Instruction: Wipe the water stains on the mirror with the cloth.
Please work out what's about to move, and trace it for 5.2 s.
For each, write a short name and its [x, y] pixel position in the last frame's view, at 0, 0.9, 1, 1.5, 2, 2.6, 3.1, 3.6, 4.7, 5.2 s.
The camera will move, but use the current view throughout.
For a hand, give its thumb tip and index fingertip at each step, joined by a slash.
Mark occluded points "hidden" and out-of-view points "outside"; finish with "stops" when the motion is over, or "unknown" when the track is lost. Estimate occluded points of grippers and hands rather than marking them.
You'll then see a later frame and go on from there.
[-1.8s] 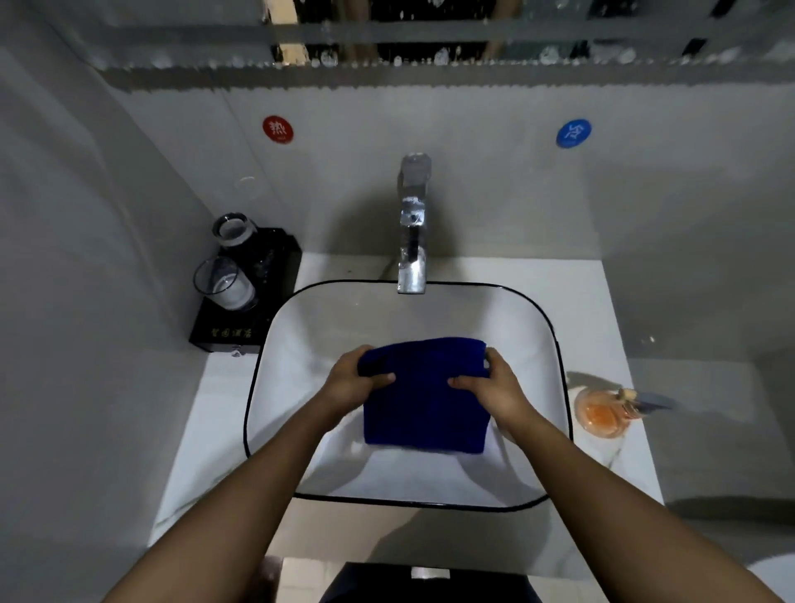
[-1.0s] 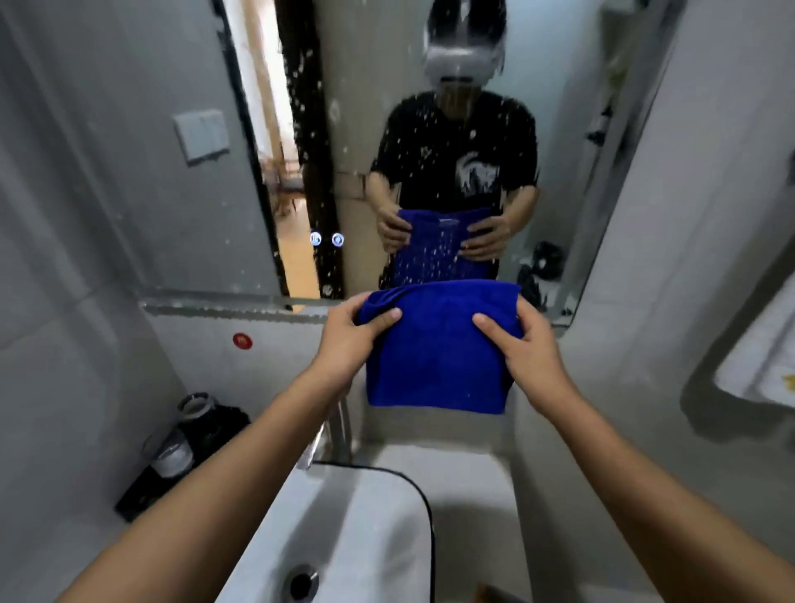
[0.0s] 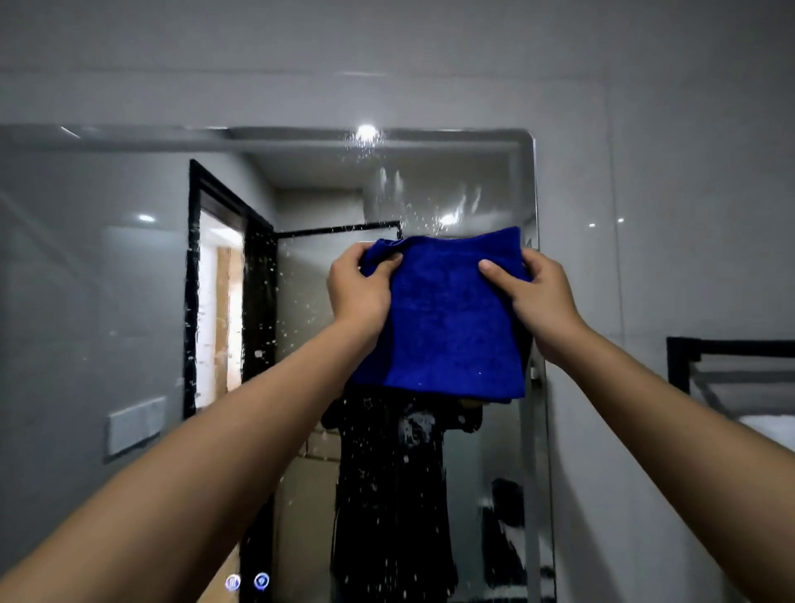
blue cloth: [447, 316] [457, 169] [457, 170] [452, 178] [445, 181] [456, 215] [454, 189] [436, 229] [433, 223] [443, 200]
left hand: [396, 250]/[392, 246] [395, 109]/[393, 98] [397, 119]/[393, 98] [429, 136]/[432, 133] [433, 153]/[432, 112] [447, 194]/[441, 153] [441, 163]/[435, 127] [423, 210]/[415, 171] [421, 202]/[408, 161] [435, 174]/[425, 133]
right hand: [484, 259]/[486, 250] [489, 107]/[494, 130] [487, 112]/[500, 123] [485, 133]/[480, 132] [448, 159]/[469, 121] [458, 196]/[477, 158] [455, 168]/[473, 129] [435, 212]/[453, 171] [431, 205]/[450, 163] [446, 176]/[461, 136]

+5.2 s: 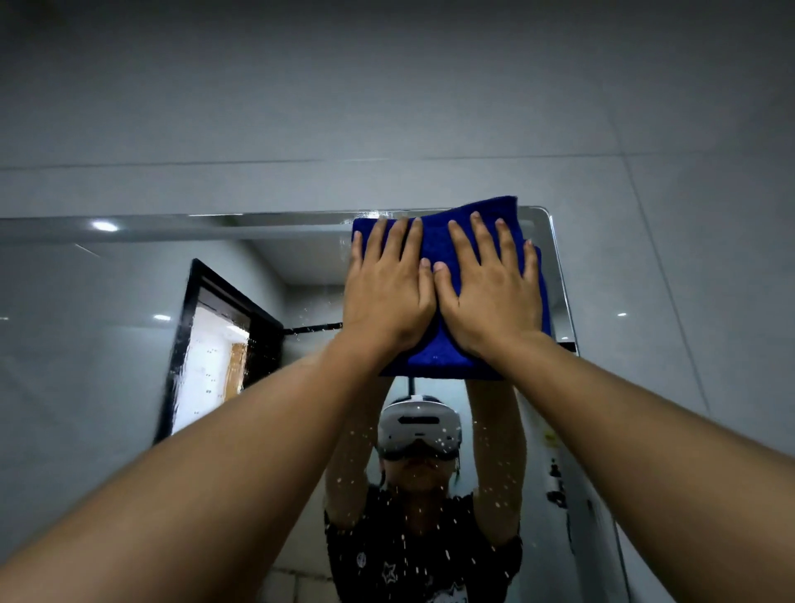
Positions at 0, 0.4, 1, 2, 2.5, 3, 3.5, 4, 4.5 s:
blue cloth: [440, 290] [442, 267] [428, 271] [279, 288] [162, 295] [51, 297] outside outside outside
left hand: [426, 258]/[413, 214] [428, 230]/[417, 192] [409, 230]/[401, 189] [253, 251]/[251, 208] [129, 257]/[134, 216] [7, 265]/[24, 224] outside outside outside
right hand: [441, 261]/[458, 215] [446, 233]/[463, 194] [425, 238]/[447, 196] [268, 260]/[299, 216] [145, 267]/[180, 221] [26, 272]/[66, 224] outside outside outside

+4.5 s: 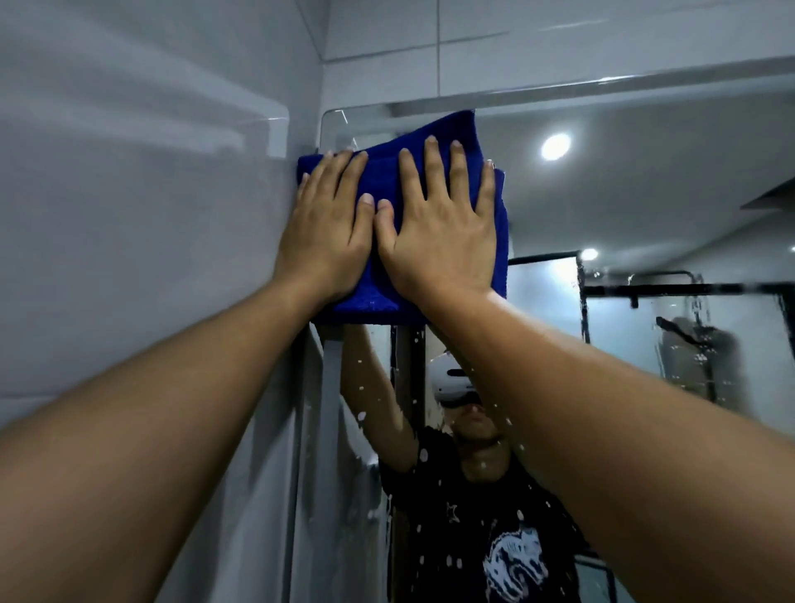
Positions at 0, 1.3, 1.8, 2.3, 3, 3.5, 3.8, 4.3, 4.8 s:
blue cloth: [394, 228] [413, 307] [498, 313] [635, 310] outside outside outside outside outside
left hand: [364, 193]/[359, 151] [386, 277]/[376, 227] [473, 284]/[458, 230] [612, 278]/[586, 223] outside/[770, 204] outside outside outside outside
right hand: [387, 197]/[414, 141] [409, 286]/[439, 224] [499, 295]/[529, 229] [642, 292]/[668, 222] outside outside outside outside outside

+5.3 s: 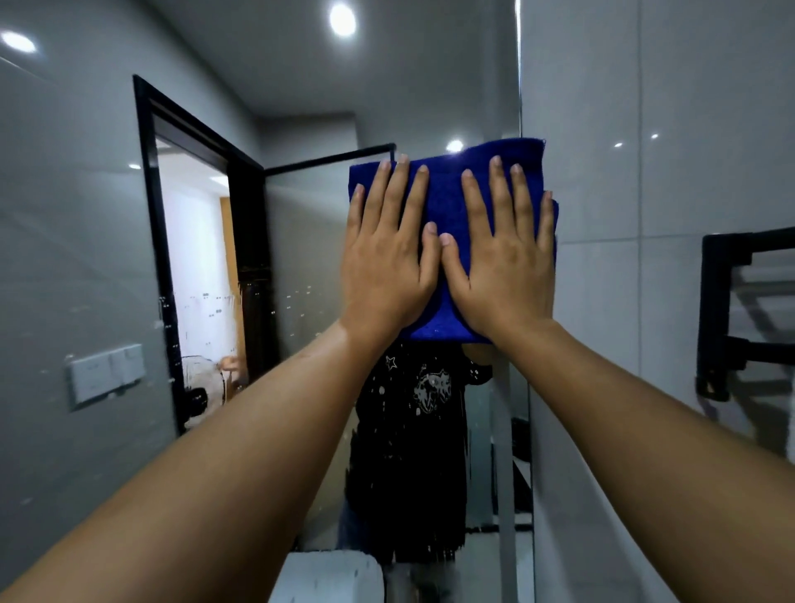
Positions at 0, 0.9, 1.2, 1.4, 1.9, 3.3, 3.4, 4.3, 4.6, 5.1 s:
blue cloth: [447, 242] [444, 273] [423, 277] [397, 278] [314, 284] [5, 301] outside outside outside outside
left hand: [427, 224]/[414, 165] [427, 256]/[412, 198] [405, 261]/[391, 203] [378, 262]/[366, 204] [293, 263]/[282, 207] outside outside outside outside outside
right hand: [449, 230]/[478, 168] [448, 261]/[473, 199] [425, 266]/[452, 204] [399, 268]/[426, 206] [314, 271]/[341, 210] outside/[25, 230] outside/[12, 231] outside outside outside

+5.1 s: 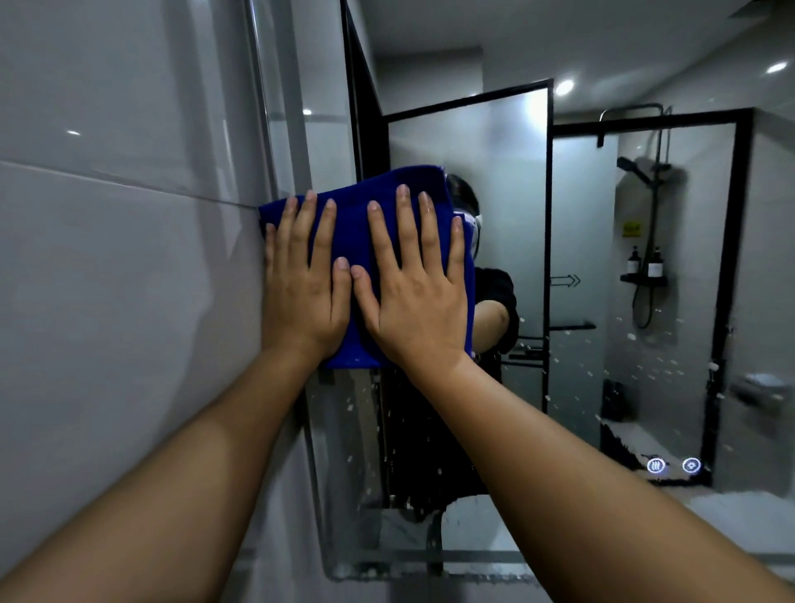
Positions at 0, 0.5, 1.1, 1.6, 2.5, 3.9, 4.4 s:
blue cloth: [361, 270] [367, 334] [384, 337] [490, 341] [761, 338] outside outside
left hand: [339, 254]/[323, 199] [345, 320]/[329, 267] [358, 322]/[341, 270] [467, 328]/[451, 273] [735, 323]/[719, 268] outside outside
right hand: [361, 263]/[384, 200] [368, 326]/[389, 268] [383, 329]/[402, 269] [492, 332]/[513, 274] [751, 328]/[785, 266] outside outside

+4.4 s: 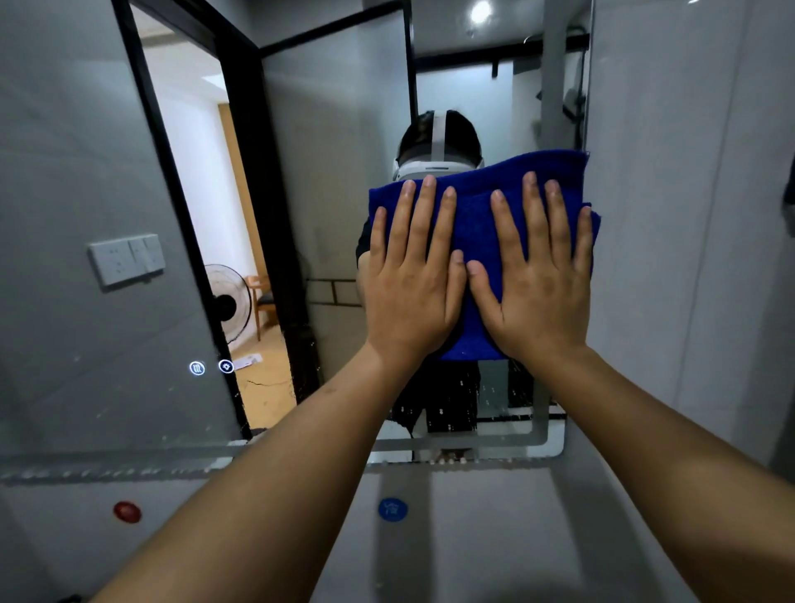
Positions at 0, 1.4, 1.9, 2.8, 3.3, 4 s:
blue cloth: [476, 261] [383, 346] [252, 358] [56, 374] outside outside
left hand: [454, 249]/[440, 190] [363, 333]/[352, 281] [228, 344]/[220, 298] [34, 360]/[25, 318] outside outside
right hand: [475, 253]/[505, 185] [382, 338]/[408, 283] [253, 349]/[271, 300] [63, 366]/[71, 322] outside/[5, 331] outside

